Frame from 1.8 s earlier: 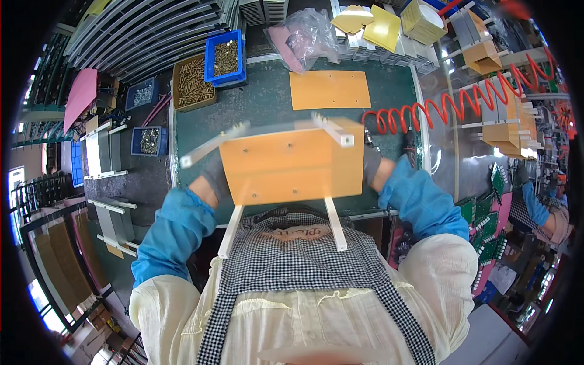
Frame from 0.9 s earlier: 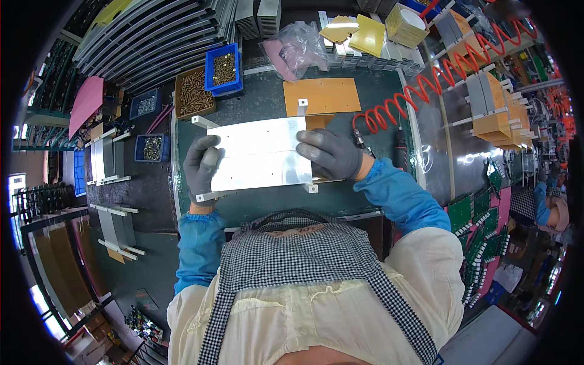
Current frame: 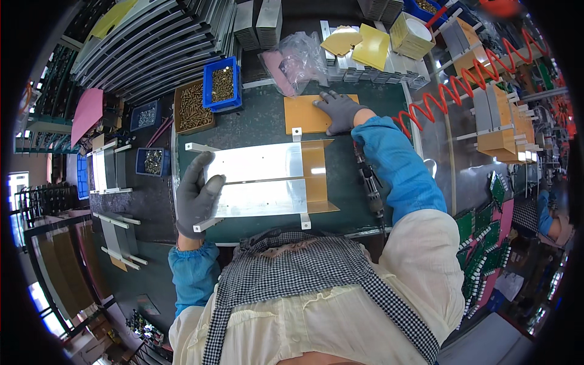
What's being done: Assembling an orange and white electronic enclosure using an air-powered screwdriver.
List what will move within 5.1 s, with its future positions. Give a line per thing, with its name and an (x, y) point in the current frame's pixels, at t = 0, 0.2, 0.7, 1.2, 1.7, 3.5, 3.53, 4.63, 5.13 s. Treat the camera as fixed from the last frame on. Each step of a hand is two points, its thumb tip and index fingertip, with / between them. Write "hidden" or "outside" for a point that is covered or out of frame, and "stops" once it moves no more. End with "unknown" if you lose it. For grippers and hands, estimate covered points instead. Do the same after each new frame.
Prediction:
aluminium heat-sink enclosure with white legs and orange panels: (260, 180) (263, 179) (256, 181) (256, 208) (256, 208) (257, 194) (256, 193) (271, 180) (271, 178)
orange cover sheet with holes: (318, 113) (322, 111) (388, 42) (285, 174) (265, 173) (265, 172) (264, 171) (258, 166) (253, 172)
left hand: (219, 179)/(209, 157) (220, 177)/(210, 154) (207, 170)/(206, 151) (188, 157)/(219, 147) (208, 169)/(209, 163) (186, 163)/(193, 160) (186, 163)/(192, 160) (210, 164)/(212, 149) (212, 164)/(211, 154)
right hand: (332, 130)/(317, 101) (337, 114)/(330, 103) (405, 80)/(399, 69) (329, 136)/(302, 106) (318, 167)/(324, 127) (334, 176)/(321, 170) (331, 178)/(322, 173) (336, 143)/(330, 141) (313, 140)/(320, 123)

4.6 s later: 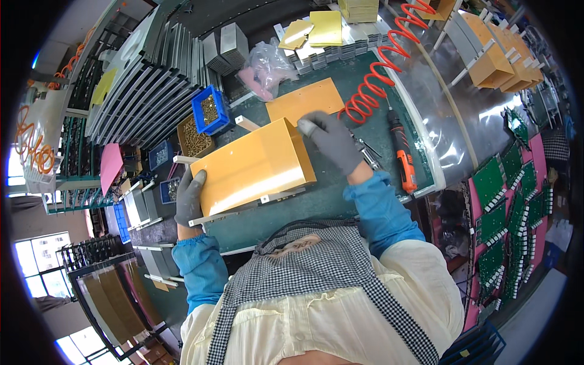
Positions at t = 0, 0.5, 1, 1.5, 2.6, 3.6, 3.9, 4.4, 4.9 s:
orange cover sheet with holes: (248, 168) (246, 174) (244, 176) (242, 177) (255, 170) (258, 161) (243, 169) (247, 169) (260, 168)
orange cover sheet with holes: (304, 100) (297, 107) (297, 107) (289, 108) (262, 112) stops
left hand: (202, 174)/(205, 163) (201, 173)/(205, 167) (200, 175)/(204, 170) (198, 176)/(202, 170) (206, 171)/(212, 165) (212, 167)/(217, 159) (188, 177)/(195, 167) (180, 170)/(189, 155) (218, 157)/(231, 148)
right hand: (301, 124)/(302, 126) (302, 133)/(305, 116) (306, 124)/(312, 108) (311, 123)/(319, 107) (281, 144)/(289, 126) (258, 149)/(251, 124) (250, 184)/(246, 178) (251, 183)/(245, 178) (351, 133)/(359, 118)

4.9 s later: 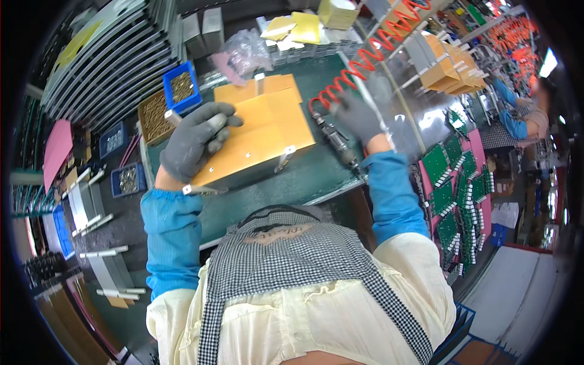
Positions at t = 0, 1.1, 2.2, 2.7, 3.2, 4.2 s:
silver air-powered screwdriver: (336, 140) (286, 60) (259, 48) (218, 47) (244, 14) (268, 34)
left hand: (221, 115)/(232, 109) (205, 102)/(218, 114) (205, 118)/(212, 103) (205, 117)/(213, 100) (200, 109)/(211, 97) (228, 121)/(232, 116)
right hand: (331, 112)/(335, 101) (287, 47)/(293, 1) (229, 59)/(237, 28) (195, 71)/(192, 44) (222, 13)/outside (246, 20)/(241, 13)

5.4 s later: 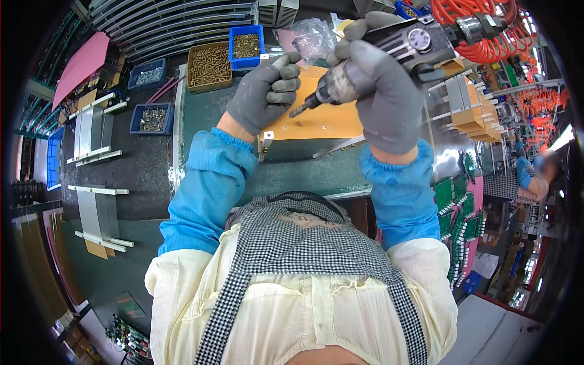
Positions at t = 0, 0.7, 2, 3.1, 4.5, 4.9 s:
aluminium heat-sink enclosure with white legs and orange panels: (310, 128) (303, 138) (308, 118) (293, 107) (311, 122) (311, 122)
orange cover sheet with holes: (312, 117) (303, 126) (313, 110) (297, 95) (315, 112) (315, 112)
silver air-powered screwdriver: (383, 62) (317, 64) (392, 18) (282, 0) (459, 85) (437, 75)
left hand: (285, 60)/(294, 56) (302, 83)/(304, 71) (314, 90)/(320, 104) (338, 116)/(339, 122) (299, 53)/(305, 68) (298, 51)/(303, 75)
right hand: (360, 52)/(362, 27) (285, 80)/(293, 42) (371, 2)/outside (281, 17)/outside (443, 66)/(460, 47) (417, 56)/(441, 37)

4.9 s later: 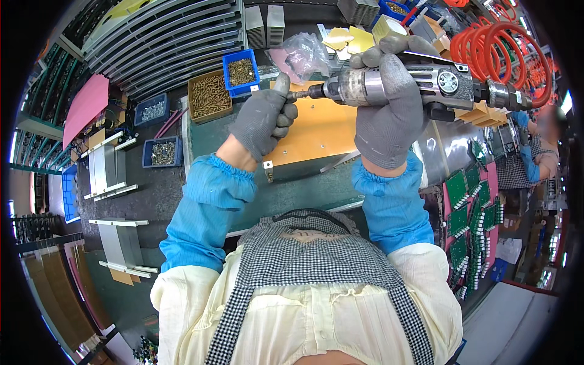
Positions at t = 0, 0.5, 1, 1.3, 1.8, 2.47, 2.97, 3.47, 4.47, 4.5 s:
aluminium heat-sink enclosure with white legs and orange panels: (312, 141) (312, 141) (304, 140) (302, 141) (309, 136) (289, 136) (425, 136) (451, 128) (456, 100) (455, 97)
orange cover sheet with holes: (315, 130) (315, 130) (307, 131) (304, 131) (309, 127) (288, 130) (423, 135) (453, 125) (462, 96) (462, 93)
silver air-powered screwdriver: (406, 87) (391, 106) (376, 98) (362, 101) (407, 125) (362, 163) stops
left hand: (284, 76)/(293, 97) (246, 113)/(252, 109) (263, 130)/(256, 121) (263, 131)/(255, 123) (246, 159)/(250, 165) (254, 177)/(276, 178) (336, 150)/(350, 157) (431, 110)/(430, 116) (359, 142)/(362, 144) (355, 145)/(358, 146)
right hand: (390, 65)/(413, 38) (369, 95)/(382, 76) (340, 102)/(353, 68) (330, 105)/(342, 73) (390, 120)/(398, 107) (355, 94)/(351, 77) (466, 118)/(463, 108) (487, 136)/(488, 135) (467, 101)/(470, 100) (471, 103)/(475, 101)

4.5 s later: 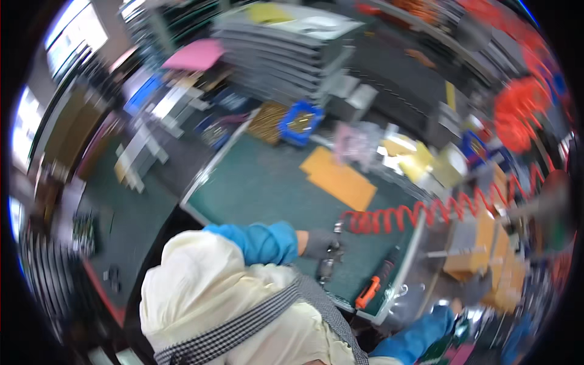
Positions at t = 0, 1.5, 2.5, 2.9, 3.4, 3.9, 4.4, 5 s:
aluminium heat-sink half with white legs: hidden (127, 130) (151, 135) (159, 141) (175, 182) (250, 237) (251, 229) (245, 216)
aluminium heat-sink half with white legs: hidden (120, 113) (152, 113) (140, 114) (190, 136) (280, 208) (288, 209) (271, 204)
left hand: (334, 238)/(338, 240) (113, 123)/(110, 123) (158, 130)/(156, 128) (124, 109)/(124, 109) (149, 105)/(150, 105) (258, 160)/(258, 169) (262, 184)/(262, 186) (248, 179)/(249, 183)
right hand: (482, 258)/(488, 258) (133, 158)/(149, 137) (249, 165)/(252, 167) (255, 185)/(259, 182) (253, 224)/(260, 219) (284, 256)/(287, 250) (296, 253)/(300, 248) (279, 238)/(282, 233)

